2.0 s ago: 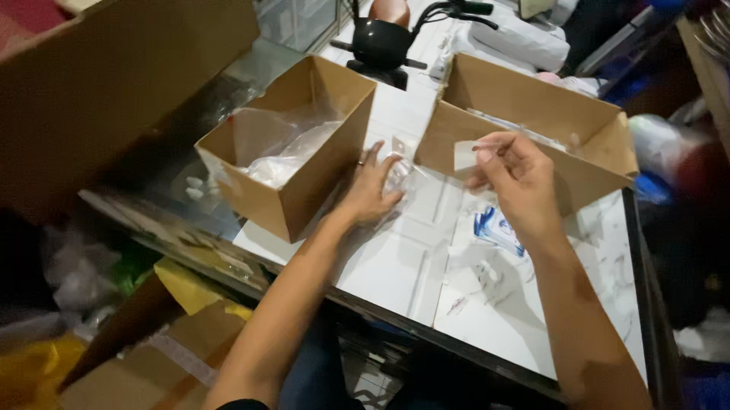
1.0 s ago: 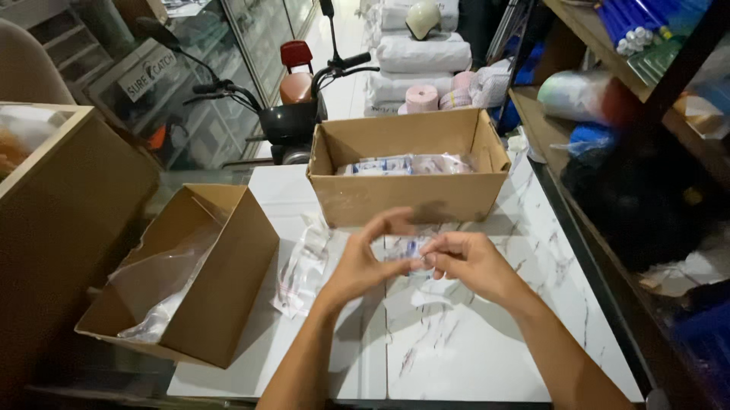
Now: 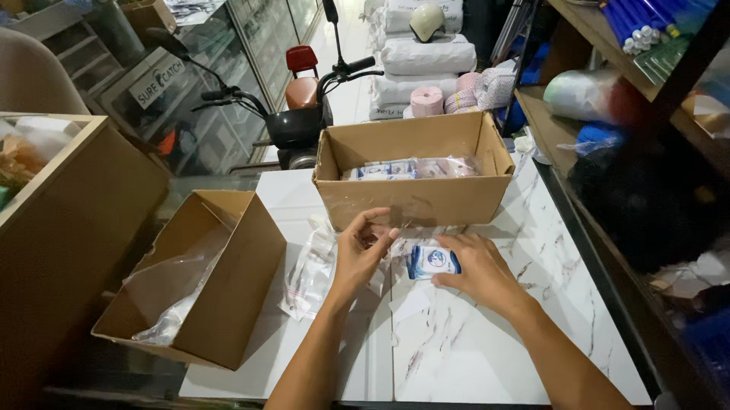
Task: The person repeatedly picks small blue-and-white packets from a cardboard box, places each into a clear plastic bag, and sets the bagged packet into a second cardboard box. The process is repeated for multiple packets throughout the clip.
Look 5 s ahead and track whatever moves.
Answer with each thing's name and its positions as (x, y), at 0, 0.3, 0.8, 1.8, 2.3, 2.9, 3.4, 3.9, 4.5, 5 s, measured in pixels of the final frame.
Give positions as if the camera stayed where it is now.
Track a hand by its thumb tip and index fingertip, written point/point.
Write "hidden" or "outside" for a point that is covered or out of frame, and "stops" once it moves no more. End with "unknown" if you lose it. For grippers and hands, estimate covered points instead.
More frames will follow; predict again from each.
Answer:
blue-and-white packet: (435, 261) (435, 262) (442, 256) (432, 260) (424, 256) (426, 259) (440, 233) (446, 225) (444, 226) (454, 215)
left hand: (397, 233)/(386, 209) (398, 233)/(387, 210) (396, 229)/(384, 208) (394, 227)/(384, 209) (392, 226)/(383, 208) (390, 223)/(382, 206) (389, 224)/(378, 202) (386, 222)/(374, 200) (389, 224)/(380, 202) (398, 233)/(388, 207)
right hand: (439, 278)/(437, 243) (438, 277)/(435, 241) (443, 258)/(444, 233) (411, 305)/(445, 259) (434, 283)/(432, 234) (436, 278)/(429, 239) (444, 254)/(442, 214) (455, 223)/(451, 208) (455, 228)/(468, 204) (466, 220)/(457, 213)

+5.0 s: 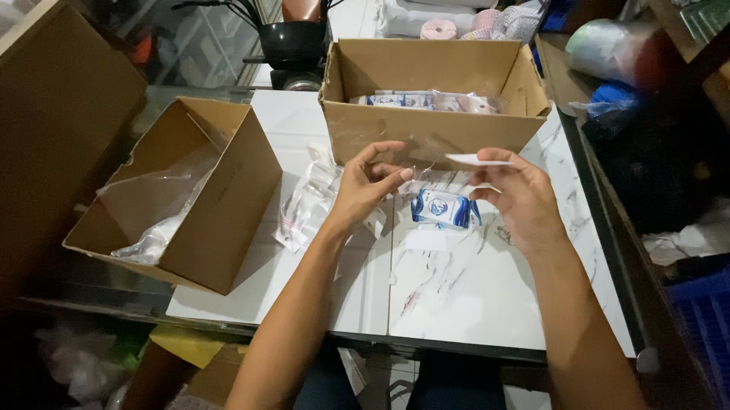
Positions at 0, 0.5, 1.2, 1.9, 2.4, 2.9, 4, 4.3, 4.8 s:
clear plastic bag with white header: (394, 182) (402, 199) (410, 200) (424, 197) (421, 224) (415, 222) (434, 119) (428, 92) hidden
blue-and-white packet: (477, 161) (466, 169) (439, 193) (437, 190) (429, 213) (423, 213) (441, 119) (432, 91) hidden
left hand: (411, 175)/(402, 145) (425, 200)/(424, 160) (425, 200)/(427, 164) (435, 199)/(434, 155) (430, 209)/(429, 160) (418, 178)/(444, 214) (351, 158)/(360, 142) (292, 195)/(301, 168) (301, 202)/(287, 164)
right hand: (489, 168)/(479, 159) (469, 175)/(478, 150) (447, 186)/(443, 174) (446, 182)/(444, 180) (437, 199)/(440, 188) (438, 197)/(445, 190) (465, 125)/(472, 88) (460, 65)/(478, 38) (330, 203)/(315, 173)

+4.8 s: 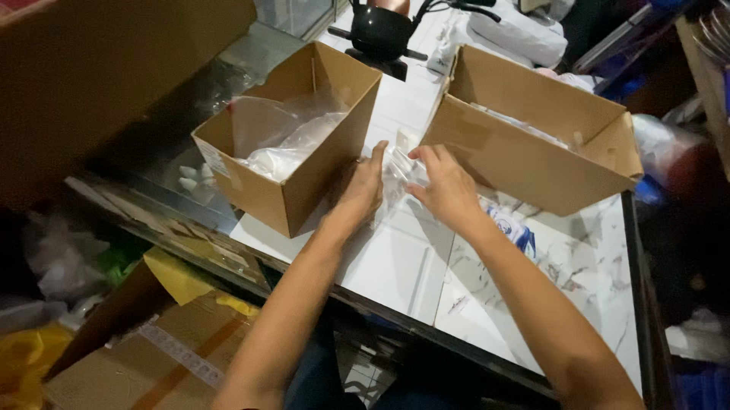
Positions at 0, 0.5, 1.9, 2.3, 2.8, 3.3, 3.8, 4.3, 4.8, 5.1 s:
clear plastic bag with white header: (401, 169) (399, 156) (523, 187) (507, 222) (481, 181) (483, 195) (486, 183) (499, 197) stops
blue-and-white packet: (512, 230) (512, 230) (512, 230) (512, 230) (511, 230) (528, 223) (543, 205) (560, 200) (538, 203) (541, 206)
left hand: (378, 180)/(379, 141) (390, 179)/(388, 141) (517, 171)/(506, 141) (499, 238)/(530, 192) (502, 176)/(500, 179) (507, 196)/(503, 172) (509, 178)/(504, 159) (524, 209)/(526, 166) (520, 203)/(523, 161) (518, 207)/(524, 168)
right hand: (412, 191)/(411, 158) (409, 166)/(409, 145) (553, 213)/(558, 193) (514, 229)/(520, 208) (506, 254)/(521, 221) (522, 245)/(530, 210) (539, 224)/(556, 187) (560, 213)/(577, 181) (547, 208)/(552, 186) (558, 209)/(550, 190)

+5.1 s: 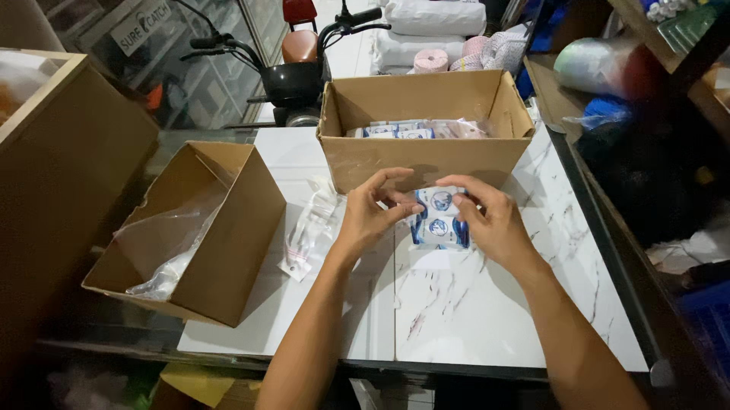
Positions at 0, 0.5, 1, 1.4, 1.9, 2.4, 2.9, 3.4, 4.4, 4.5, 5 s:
clear plastic bag with white header: (405, 210) (406, 209) (411, 211) (415, 214) (418, 211) (417, 221) (417, 220) (408, 229) (408, 223) (406, 225) (437, 81)
blue-and-white packet: (439, 202) (434, 201) (431, 206) (423, 214) (422, 210) (420, 219) (421, 218) (410, 228) (413, 220) (411, 222) (445, 81)
left hand: (423, 210)/(413, 172) (423, 210)/(413, 173) (424, 212)/(418, 178) (425, 219)/(427, 177) (423, 220)/(427, 189) (419, 243)/(439, 234) (409, 195)/(427, 237) (412, 195)/(427, 240) (420, 221)/(421, 224) (421, 223)/(420, 221) (300, 216)/(306, 191)
right hand: (456, 197)/(441, 183) (452, 196)/(440, 178) (449, 202)/(432, 189) (442, 213)/(431, 196) (438, 198)/(429, 193) (440, 201)/(443, 199) (442, 201)/(451, 193) (452, 190)/(454, 195) (463, 188)/(464, 191) (430, 212)/(458, 169) (466, 85)/(475, 61)

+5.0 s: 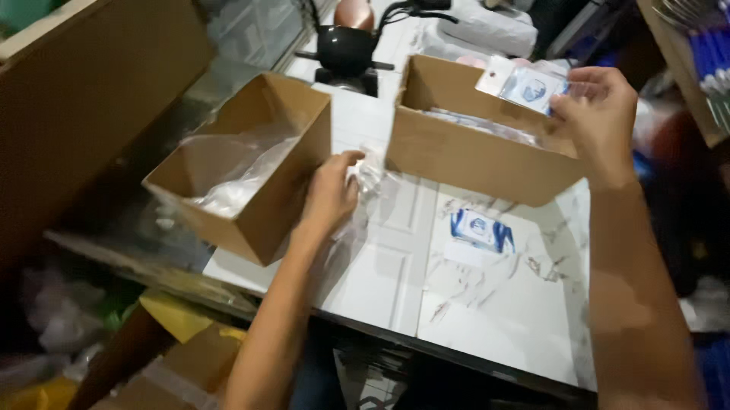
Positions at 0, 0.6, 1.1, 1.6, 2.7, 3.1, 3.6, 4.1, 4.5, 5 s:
clear plastic bag with white header: hidden (358, 177) (373, 166) (402, 164) (385, 189) (453, 174) (495, 212) (454, 201) (450, 195) (439, 192)
blue-and-white packet: (479, 229) (479, 229) (479, 229) (479, 229) (479, 229) (479, 229) (479, 229) (482, 226) (487, 222) (496, 213)
left hand: (351, 181)/(365, 158) (343, 172)/(349, 158) (344, 196)/(346, 162) (385, 160)/(380, 130) (359, 170)/(349, 150) (417, 160)/(431, 126) (475, 203)/(495, 173) (458, 203)/(476, 184) (466, 184)/(467, 172) (459, 180)/(455, 159)
right hand: (554, 100)/(572, 79) (363, 190)/(363, 166) (389, 165)/(385, 149) (402, 171)/(414, 145) (402, 186)/(407, 160) (490, 182)/(486, 177) (518, 212)/(521, 201) (478, 249)/(492, 208) (485, 243)/(492, 211) (505, 237)/(502, 196)

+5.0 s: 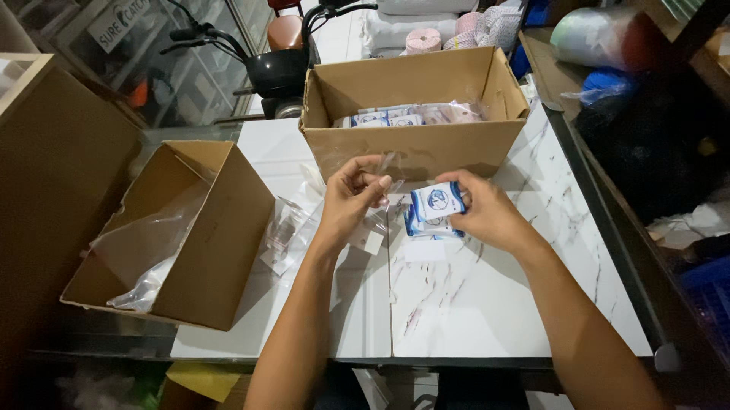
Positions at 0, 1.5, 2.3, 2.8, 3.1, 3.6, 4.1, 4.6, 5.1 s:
clear plastic bag with white header: (375, 199) (391, 207) (406, 202) (410, 196) (410, 192) (407, 189) (407, 195) (407, 209) (405, 215)
blue-and-white packet: (437, 202) (434, 183) (422, 200) (425, 188) (425, 183) (415, 184) (410, 193) (410, 206) (407, 213)
left hand: (389, 181)/(381, 160) (415, 200)/(404, 164) (418, 199)/(408, 166) (414, 205)/(411, 171) (412, 201)/(408, 168) (413, 200)/(408, 169) (424, 206)/(419, 171) (411, 227)/(419, 228) (397, 184)/(415, 240)
right hand: (453, 224)/(439, 182) (458, 165)/(465, 167) (433, 181)/(444, 179) (449, 173)/(449, 172) (470, 159)/(465, 143) (447, 177)/(446, 167) (433, 181)/(426, 173) (433, 191)/(430, 189) (426, 191)/(434, 189)

